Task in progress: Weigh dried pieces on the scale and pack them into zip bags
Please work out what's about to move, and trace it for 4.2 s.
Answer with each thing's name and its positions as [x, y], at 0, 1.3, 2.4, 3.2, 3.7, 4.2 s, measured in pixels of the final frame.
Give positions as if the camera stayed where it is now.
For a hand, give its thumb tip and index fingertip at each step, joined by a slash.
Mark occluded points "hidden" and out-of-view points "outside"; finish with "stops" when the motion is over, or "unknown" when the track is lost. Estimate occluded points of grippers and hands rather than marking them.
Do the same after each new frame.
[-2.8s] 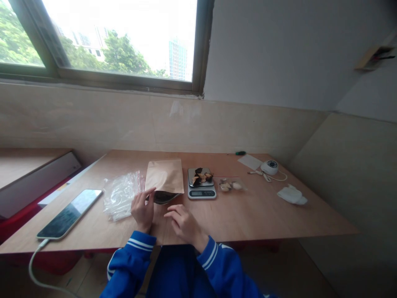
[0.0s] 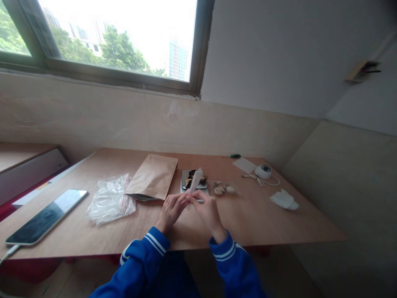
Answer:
clear zip bag: [195, 182] [178, 192] [175, 194] [172, 194] [171, 195] hidden
bunch of tan and dark dried pieces: [203, 180] [198, 179] [180, 189] hidden hidden hidden
dark and orange dried pieces: [188, 182] [188, 182] hidden [191, 182] [178, 183] hidden
left hand: [185, 201]/[188, 192] [169, 197]/[169, 205] [166, 194]/[168, 198] [162, 194]/[166, 194] [159, 192]/[163, 191] unknown
right hand: [188, 196]/[188, 199] [196, 182]/[196, 174] [178, 184]/[176, 187] [189, 183]/[189, 179] [182, 179]/[181, 173] [192, 176]/[191, 170]

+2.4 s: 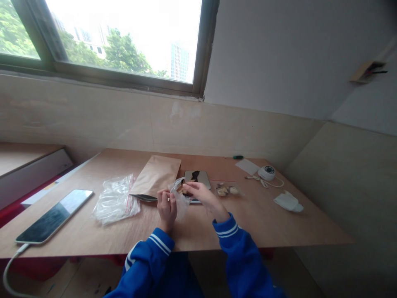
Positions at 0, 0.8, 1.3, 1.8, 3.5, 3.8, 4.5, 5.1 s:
clear zip bag: [179, 195] [176, 195] [175, 196] hidden [180, 201] [189, 205] [192, 201] [192, 201]
dark and orange dried pieces: hidden [195, 183] [183, 184] hidden hidden hidden hidden hidden
left hand: [170, 195]/[173, 199] [166, 195]/[170, 195] [163, 193]/[168, 192] unknown
right hand: [183, 185]/[181, 188] [192, 184]/[192, 180] [186, 180]/[185, 174] [195, 177]/[194, 171] [189, 194]/[184, 189] [203, 189]/[201, 191] [211, 191]/[207, 193] [211, 198]/[206, 195]

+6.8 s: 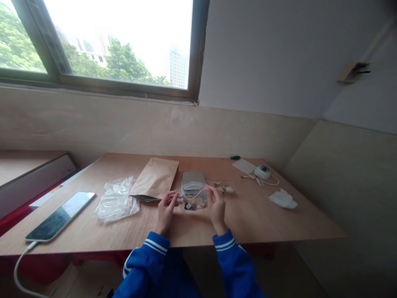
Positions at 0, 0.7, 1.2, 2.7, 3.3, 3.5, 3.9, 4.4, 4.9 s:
clear zip bag: [192, 199] [192, 204] [192, 204] [192, 208] [192, 208] [191, 208] [193, 207] [192, 210] [193, 211]
left hand: [178, 195]/[178, 193] [176, 194]/[175, 195] [179, 195]/[179, 194] [183, 198]/[184, 198] [182, 198]/[182, 198] [182, 198]/[182, 197] [184, 200]/[185, 196] [184, 200]/[185, 200] [184, 200]/[185, 201]
right hand: [206, 191]/[202, 189] [213, 195]/[210, 195] [209, 195]/[208, 193] [204, 198]/[202, 198] [204, 199]/[202, 198] [204, 199]/[202, 199] [203, 199]/[203, 196] [200, 200]/[199, 201] [200, 201]/[200, 202]

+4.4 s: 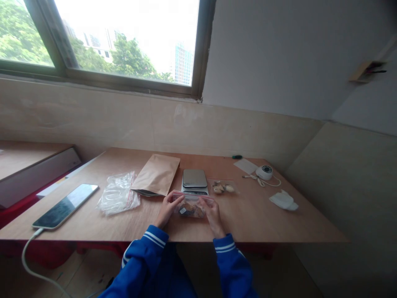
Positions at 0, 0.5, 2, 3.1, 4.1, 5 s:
clear zip bag: [192, 207] [192, 208] [191, 208] [188, 210] [227, 199] [222, 183]
left hand: [184, 197]/[184, 197] [184, 197]/[184, 197] [187, 199]/[187, 199] [186, 199]/[186, 198] [180, 193]/[185, 202] [166, 197]/[173, 196]
right hand: [200, 198]/[199, 198] [200, 198]/[200, 200] [204, 195]/[203, 191] [193, 198]/[192, 201] [236, 189]/[232, 189] [208, 200]/[212, 187]

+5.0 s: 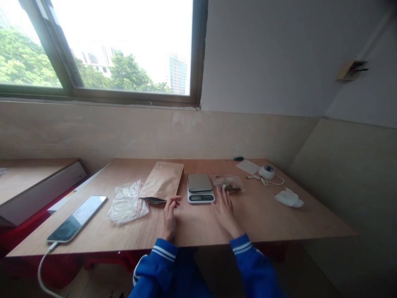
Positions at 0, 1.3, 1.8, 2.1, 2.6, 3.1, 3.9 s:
brown kraft paper pouch: [163, 181] [172, 184] [174, 188] [174, 187] stops
handful of pale dried pieces: hidden hidden hidden hidden [177, 197] [178, 198] [197, 180]
left hand: [174, 203]/[180, 201] [170, 184]/[172, 184] [176, 192]/[177, 192] [176, 191]/[177, 190] [176, 187]/[177, 187] [173, 183]/[174, 184] [173, 189]/[173, 189]
right hand: [215, 204]/[218, 190] [176, 209]/[172, 209] unknown

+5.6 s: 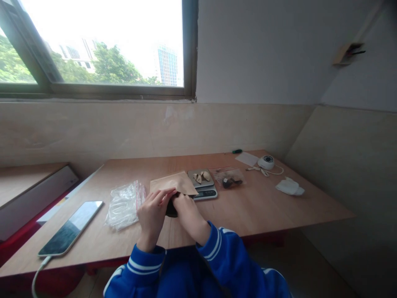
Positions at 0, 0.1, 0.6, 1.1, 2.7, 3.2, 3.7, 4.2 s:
handful of dark brown dried pieces: hidden [176, 196] [188, 194] [204, 177] [200, 180] stops
left hand: [173, 193]/[173, 190] [172, 191]/[173, 189] [169, 184]/[168, 183] [165, 201]/[167, 196] [167, 203]/[168, 199] stops

